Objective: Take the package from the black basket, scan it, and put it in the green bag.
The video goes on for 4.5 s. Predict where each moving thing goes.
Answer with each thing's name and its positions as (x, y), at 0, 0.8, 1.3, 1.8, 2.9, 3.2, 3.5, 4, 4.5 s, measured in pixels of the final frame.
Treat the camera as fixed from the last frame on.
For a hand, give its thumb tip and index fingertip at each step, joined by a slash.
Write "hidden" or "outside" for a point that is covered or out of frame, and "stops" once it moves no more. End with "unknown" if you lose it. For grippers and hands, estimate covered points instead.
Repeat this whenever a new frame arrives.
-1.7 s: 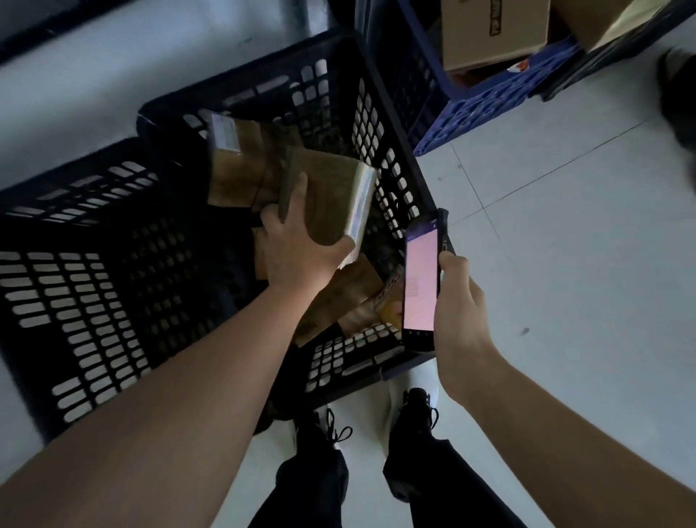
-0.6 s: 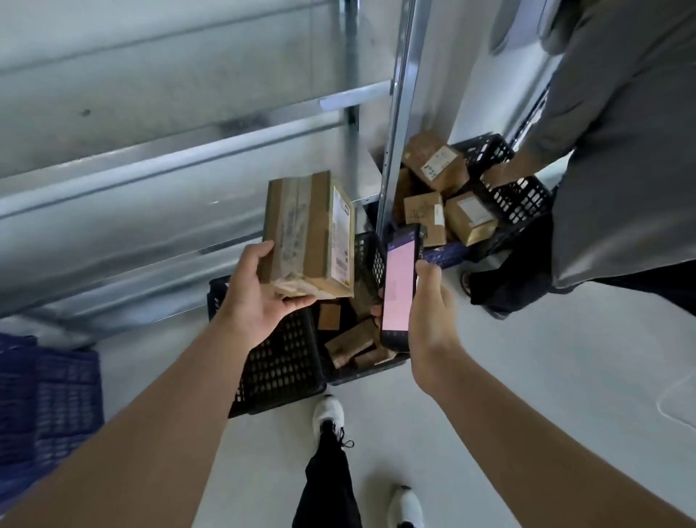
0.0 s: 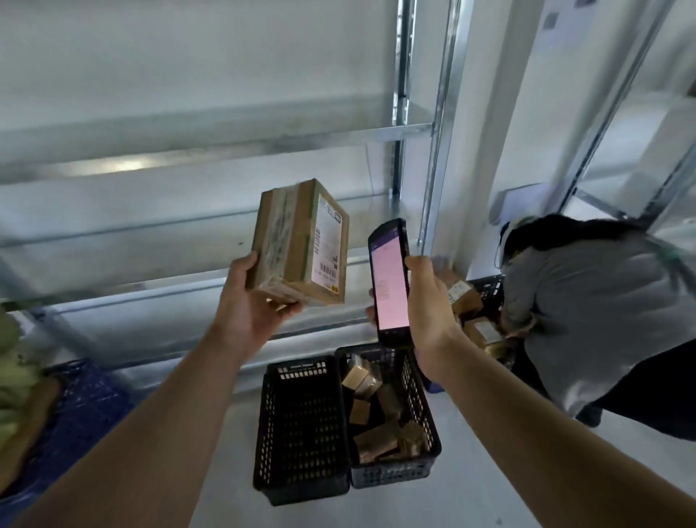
black handheld scanner: (391, 283) (119, 262) (170, 321) (194, 351) outside outside outside outside outside
brown box with a wide tape strip: (300, 244) outside (2, 116) outside outside outside outside outside outside
left hand: (259, 254)/(288, 256) outside/(69, 136) outside/(82, 131) outside/(71, 145) outside outside outside outside outside
right hand: (411, 262)/(381, 276) (129, 183)/(51, 246) (160, 225)/(109, 308) (189, 255)/(131, 337) outside outside outside outside outside

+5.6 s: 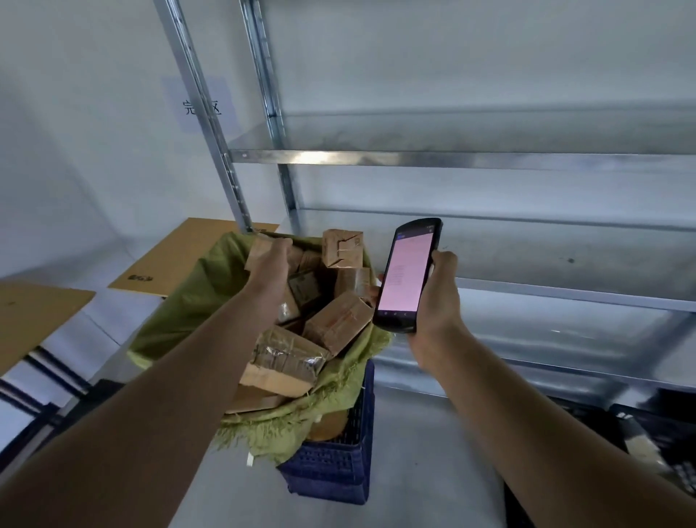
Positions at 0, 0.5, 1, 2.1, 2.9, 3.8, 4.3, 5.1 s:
black handheld scanner: (407, 274) (486, 415) outside outside outside outside outside outside
left hand: (291, 244)/(293, 253) (349, 323)/(365, 332) (638, 507)/(621, 483) outside outside outside/(682, 523) outside outside
right hand: (431, 257)/(399, 261) (537, 412)/(475, 394) outside outside outside outside outside outside

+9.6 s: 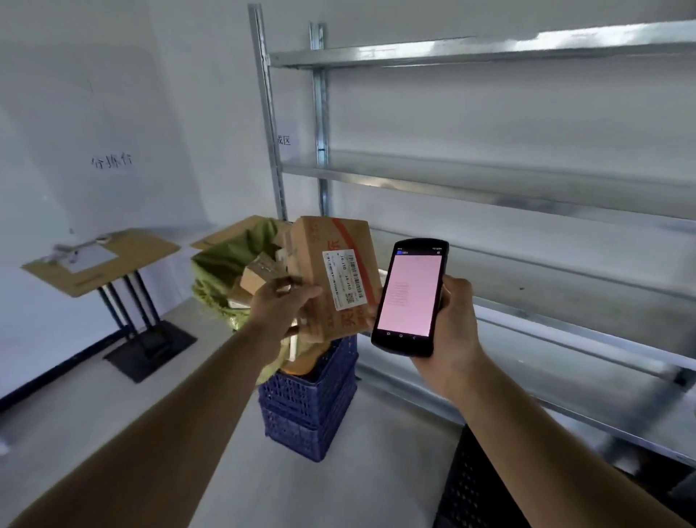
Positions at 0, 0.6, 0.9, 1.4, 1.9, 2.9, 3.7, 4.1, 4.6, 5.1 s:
black handheld scanner: (410, 296) (287, 248) (298, 226) (295, 212) (284, 209) (274, 215) (242, 238) (250, 302) (407, 478) outside
cardboard box with red print: (333, 277) (231, 233) (242, 220) (237, 217) (246, 246) (229, 249) (229, 249) (229, 249) hidden hidden
left hand: (321, 290)/(307, 282) (212, 232)/(216, 239) (226, 216)/(226, 226) (233, 212)/(225, 210) (247, 242)/(241, 242) (241, 211)/(249, 216) (217, 213)/(231, 220) (242, 251)/(260, 260) (389, 371)/(404, 377) (563, 438)/(572, 449)
right hand: (430, 280)/(395, 284) (302, 237)/(279, 238) (311, 214)/(295, 219) (305, 203)/(295, 207) (291, 202)/(283, 203) (285, 208)/(272, 210) (244, 226)/(250, 234) (259, 299)/(253, 295) (428, 482)/(414, 465) outside

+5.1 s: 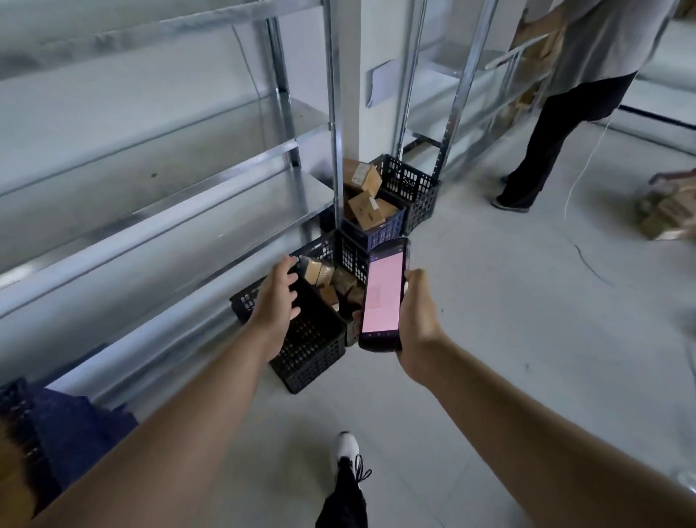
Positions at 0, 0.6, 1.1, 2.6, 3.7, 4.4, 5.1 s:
black handheld scanner: (384, 295) (383, 228) (378, 233) (360, 278) (388, 145) outside outside
small brown box with a white label: (328, 297) (328, 297) (328, 297) (338, 282) (335, 150) outside outside
left hand: (286, 258)/(296, 258) (321, 212)/(325, 220) (331, 231)/(332, 240) (342, 294)/(328, 278) (342, 177)/(309, 144) (258, 1)/outside outside
right hand: (404, 277)/(372, 289) (392, 216)/(376, 233) (384, 225)/(374, 236) (364, 271)/(357, 277) (399, 121)/(378, 147) outside outside

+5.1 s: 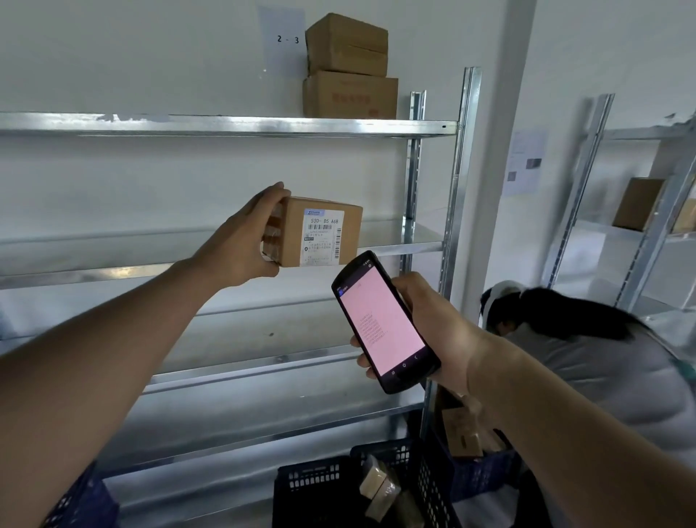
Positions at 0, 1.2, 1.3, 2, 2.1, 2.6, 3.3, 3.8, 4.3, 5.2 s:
black handheld scanner: (384, 322) (362, 297) (346, 300) (10, 416) outside outside outside outside outside outside
small brown box with a white label: (314, 232) (289, 235) (273, 251) outside outside outside outside outside outside outside
left hand: (279, 274)/(288, 192) (288, 278)/(256, 224) (284, 288)/(247, 236) outside outside outside outside outside outside outside
right hand: (391, 282)/(357, 315) (382, 267)/(342, 281) (369, 272)/(329, 284) (44, 374)/outside outside outside outside outside outside outside

